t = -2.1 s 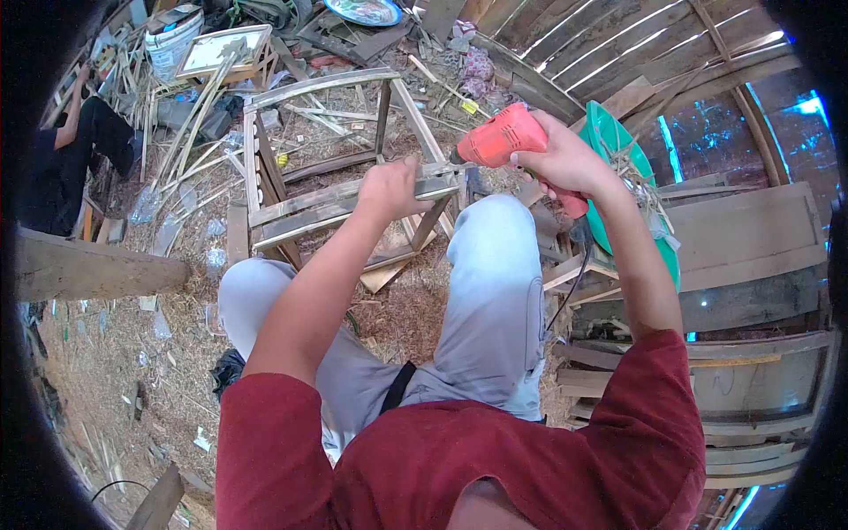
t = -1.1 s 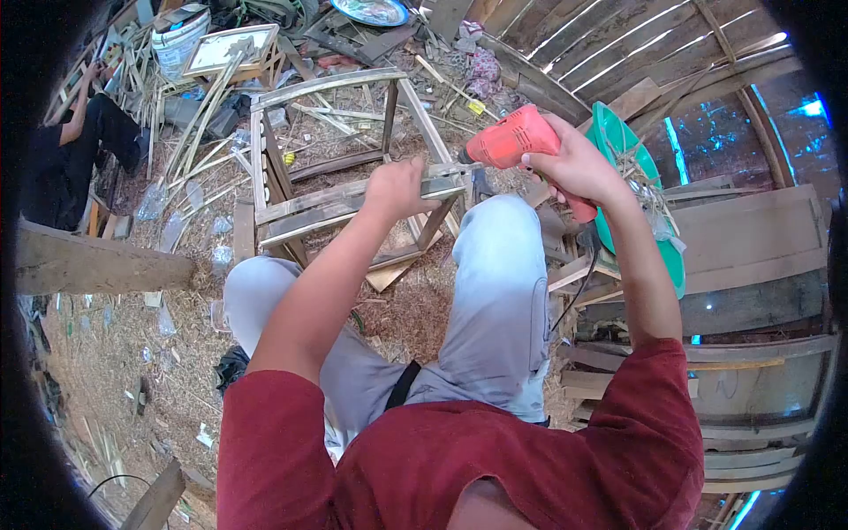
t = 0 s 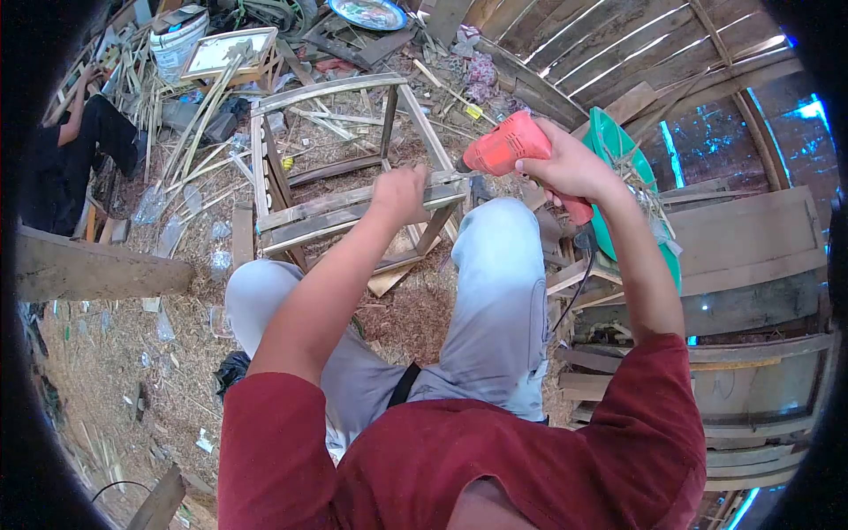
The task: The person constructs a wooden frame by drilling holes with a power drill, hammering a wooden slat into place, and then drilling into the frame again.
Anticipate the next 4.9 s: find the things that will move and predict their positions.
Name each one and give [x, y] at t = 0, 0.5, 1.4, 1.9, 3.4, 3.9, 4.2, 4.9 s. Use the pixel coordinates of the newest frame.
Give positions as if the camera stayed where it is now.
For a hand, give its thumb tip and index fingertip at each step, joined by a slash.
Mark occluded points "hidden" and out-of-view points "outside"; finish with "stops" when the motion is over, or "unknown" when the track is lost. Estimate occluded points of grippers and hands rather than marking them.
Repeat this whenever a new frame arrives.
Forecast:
red corded power drill: [518, 147] [512, 143] [561, 135] [625, 227] [549, 254] [533, 256] stops
left hand: [423, 213]/[415, 181] [421, 213]/[414, 181] [422, 212]/[415, 180] [404, 214]/[412, 187] [425, 265]/[400, 259] [423, 269]/[398, 262] stops
right hand: [520, 166]/[524, 137] [514, 164]/[518, 136] [566, 154]/[576, 122] [624, 249]/[640, 217] [561, 287]/[562, 247] [551, 288]/[547, 254] [552, 288]/[548, 257] [548, 282]/[547, 259]

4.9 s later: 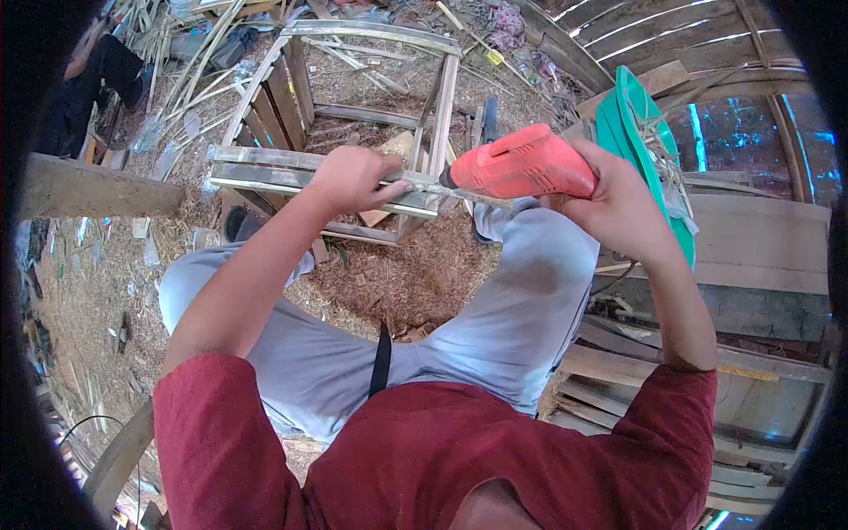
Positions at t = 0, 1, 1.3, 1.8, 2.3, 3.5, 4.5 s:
red corded power drill: [531, 166] [517, 171] [512, 156] [505, 151] [501, 151] [498, 148] [491, 148]
left hand: [407, 187]/[382, 176] [391, 233]/[395, 167] [387, 217]/[391, 180] [381, 209]/[386, 183] stops
right hand: [550, 201]/[551, 174] [555, 222]/[512, 154] [552, 202]/[519, 159] [539, 192]/[510, 152] [537, 189]/[502, 149] [539, 192]/[507, 155] [523, 191]/[502, 152]

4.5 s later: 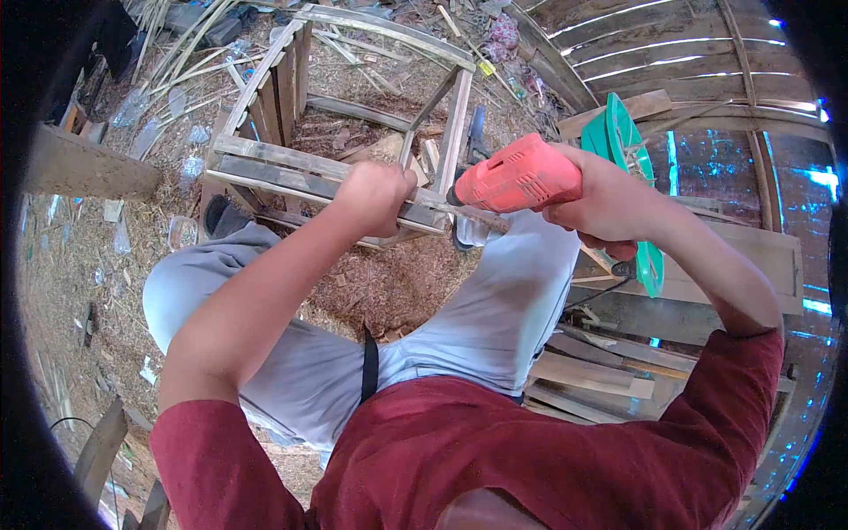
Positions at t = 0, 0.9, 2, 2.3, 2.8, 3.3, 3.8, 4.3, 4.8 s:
red corded power drill: [526, 176] [518, 183] [512, 184] stops
right hand: [552, 219]/[534, 180] [541, 223]/[516, 179] [536, 225]/[515, 184] [532, 227]/[514, 186] [534, 224]/[517, 181] [534, 224]/[517, 183] [534, 221]/[515, 183] [535, 226]/[516, 187] [531, 218]/[510, 183]

